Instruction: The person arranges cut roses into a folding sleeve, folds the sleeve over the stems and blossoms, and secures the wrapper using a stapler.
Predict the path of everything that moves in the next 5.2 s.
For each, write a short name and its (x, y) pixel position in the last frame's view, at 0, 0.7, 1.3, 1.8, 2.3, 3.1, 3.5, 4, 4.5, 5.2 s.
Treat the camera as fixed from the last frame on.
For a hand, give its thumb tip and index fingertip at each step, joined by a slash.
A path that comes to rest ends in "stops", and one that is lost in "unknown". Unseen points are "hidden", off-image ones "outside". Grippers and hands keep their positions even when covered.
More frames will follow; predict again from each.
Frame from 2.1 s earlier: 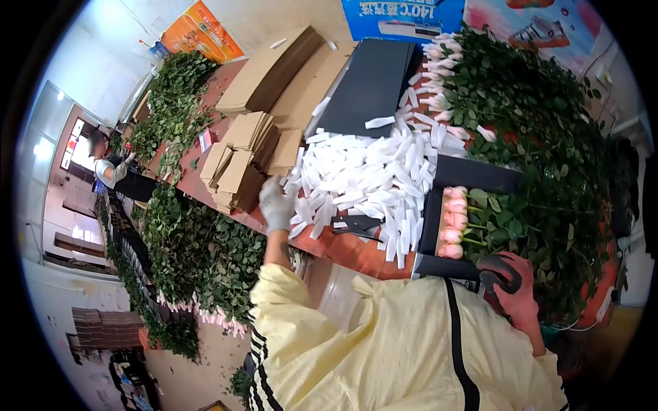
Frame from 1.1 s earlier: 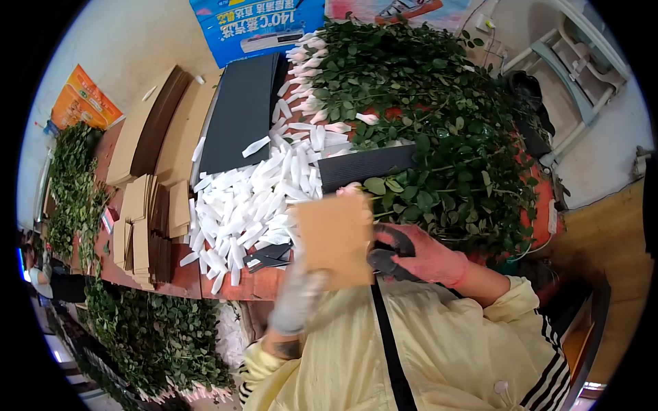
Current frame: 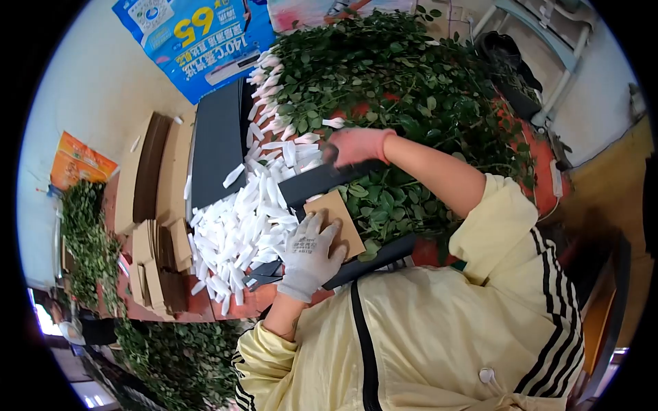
small brown cardboard square: (335, 225) (349, 240) hidden hidden hidden hidden hidden hidden hidden hidden
black stapler: (264, 273) (264, 273) (264, 273) hidden hidden hidden hidden (248, 272) (257, 277) (328, 317)
left hand: (345, 249)/(335, 222) (349, 246)/(341, 204) (329, 231)/(334, 212) (331, 220)/(331, 209) (321, 220)/(311, 217) (320, 222)/(311, 220) (276, 252)/(275, 239) (278, 284)/(282, 267) (276, 280)/(237, 274) (316, 348)/(324, 315)
right hand: (339, 171)/(329, 163) (379, 238)/(388, 208) (406, 246)/(373, 231) (471, 204)/(470, 191) (356, 216)/(347, 199) (342, 211)/(339, 196) (323, 224)/(330, 212) (323, 221)/(333, 209) (325, 230)/(331, 213) (329, 224)/(326, 209)

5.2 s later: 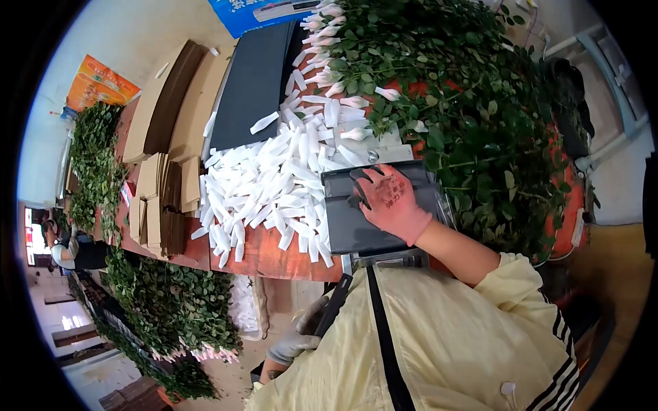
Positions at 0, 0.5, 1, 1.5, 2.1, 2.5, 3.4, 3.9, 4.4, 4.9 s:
black folding sleeve with pink roses: (378, 209) (379, 209) (381, 210) (377, 209) (365, 215) (356, 211) (350, 215) (361, 214) (363, 210) (370, 209)
black stapler: (334, 303) (316, 248) (321, 233) (317, 230) (264, 274) (221, 223) (208, 216) (238, 267) (241, 276) (271, 263)
left hand: (317, 337)/(330, 300) (316, 284)/(299, 237) (318, 253)/(313, 220) (322, 250)/(318, 233) (263, 284)/(268, 240) (262, 209)/(240, 190) (251, 206)/(234, 180) (278, 268)/(260, 235) (283, 267)/(261, 237) (282, 256)/(271, 227)
right hand: (361, 206)/(361, 188) (359, 202)/(361, 180) (360, 202)/(362, 189) (359, 202)/(362, 184) (326, 273)/(316, 219) (376, 210)/(369, 177) (375, 209)/(367, 175) (382, 205)/(371, 172) (380, 204)/(373, 170) (369, 207)/(369, 172)

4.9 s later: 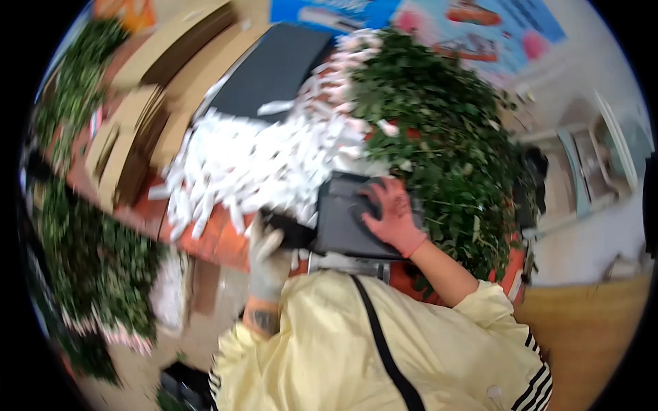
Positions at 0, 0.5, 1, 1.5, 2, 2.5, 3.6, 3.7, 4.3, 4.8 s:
black folding sleeve with pink roses: (365, 217) (440, 218) (385, 219) (380, 219) (376, 220) (373, 216) (356, 217) (356, 217) (365, 215) (384, 213)
black stapler: (288, 231) (379, 230) (431, 233) (422, 225) (403, 227) (436, 218) hidden hidden hidden hidden
left hand: (277, 235)/(268, 204) (423, 286)/(451, 279) (395, 214)/(384, 203) (392, 207)/(382, 202) (394, 207)/(382, 203) (395, 206)/(384, 203) (295, 206)/(290, 186) unknown
right hand: (360, 216)/(371, 184) (451, 262)/(458, 277) (468, 259)/(462, 227) (467, 242)/(449, 229) (451, 240)/(443, 225) (472, 236)/(475, 228) (519, 280)/(515, 268) unknown

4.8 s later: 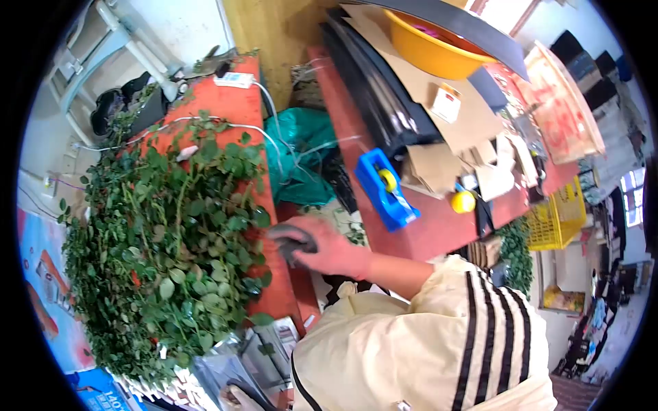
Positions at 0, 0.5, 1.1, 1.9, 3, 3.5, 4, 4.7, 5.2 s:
black folding sleeve with pink roses: (226, 378) (227, 376) (227, 376) (240, 394) (239, 389) (239, 389) (239, 389) (238, 392) (242, 381)
clear tape strip: hidden hidden (418, 223) (198, 395) hidden hidden hidden hidden hidden
clear tape strip: hidden hidden hidden hidden (402, 203) (433, 243) (346, 306) (215, 370) (218, 353)
left hand: (232, 386)/(228, 388) (230, 387)/(224, 384) (231, 388)/(222, 384) outside (403, 294)/(397, 282) (405, 234)/(408, 234) (415, 243)/(407, 245) (183, 369)/(188, 363) (187, 348)/(189, 342)
right hand: (292, 245)/(281, 225) (410, 201)/(409, 199) (420, 225)/(417, 225) (221, 394)/(216, 390) (404, 198)/(401, 197) (444, 261)/(440, 257) (453, 290)/(449, 283) (249, 377)/(244, 370) (234, 364)/(229, 359)

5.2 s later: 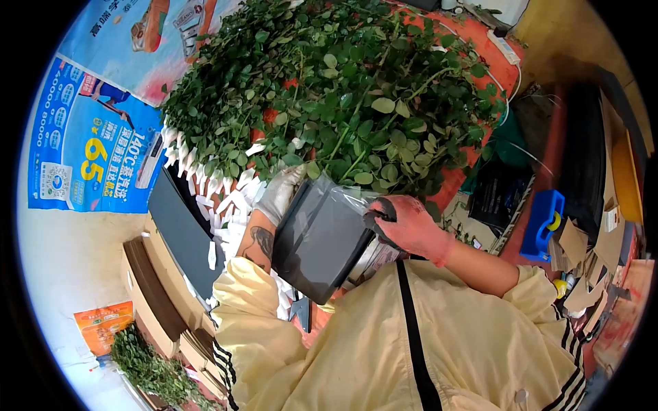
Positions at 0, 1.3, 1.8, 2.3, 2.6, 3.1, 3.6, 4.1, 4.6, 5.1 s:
clear tape strip: (341, 196) (340, 196) (338, 194) (340, 194) (345, 196) (355, 201) (357, 199) hidden hidden hidden
clear tape strip: hidden hidden hidden hidden hidden hidden hidden hidden (546, 247) (532, 283)
left hand: (294, 167)/(302, 164) (296, 164)/(310, 166) (302, 165)/(312, 169) (311, 170)/(313, 168) (289, 198)/(283, 184) (345, 289)/(324, 272) (361, 262)/(344, 242) (479, 252)/(469, 232) (514, 285)/(510, 278) (539, 267)/(531, 267)
right hand: (378, 218)/(373, 210) (371, 219)/(375, 212) (369, 216)/(371, 207) (368, 218)/(371, 205) (373, 214)/(374, 203) (390, 207)/(386, 210) (393, 214)/(388, 219) (470, 258)/(466, 244) (552, 243)/(549, 240) (515, 334)/(517, 330)

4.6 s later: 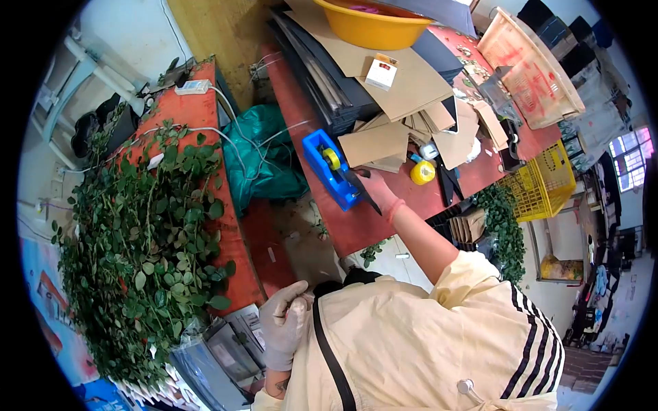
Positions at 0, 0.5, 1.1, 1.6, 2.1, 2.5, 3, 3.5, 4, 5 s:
black folding sleeve with pink roses: (206, 375) (206, 375) (206, 375) (206, 375) (220, 370) (224, 366) (207, 379) (199, 362) (203, 366) (209, 368)
clear tape strip: (351, 183) (376, 220) (348, 244) (183, 365) (187, 344) (193, 340) (178, 356) (169, 331) (176, 328) (207, 318)
left hand: (301, 298)/(304, 287) (356, 213)/(358, 214) (306, 241)/(307, 244) (156, 365)/(162, 359) (173, 342)/(183, 335) (179, 333)/(183, 330) outside (219, 391)/(206, 402) (204, 328)/(203, 328) (200, 330)/(201, 332)
right hand: (350, 176)/(348, 174) (417, 265)/(417, 260) (409, 263)/(397, 249) (204, 368)/(198, 365) (193, 352)/(191, 352) (190, 350)/(192, 351) (196, 353)/(198, 355) (177, 323)/(182, 321) (188, 322)/(195, 320) (229, 308)/(235, 305)

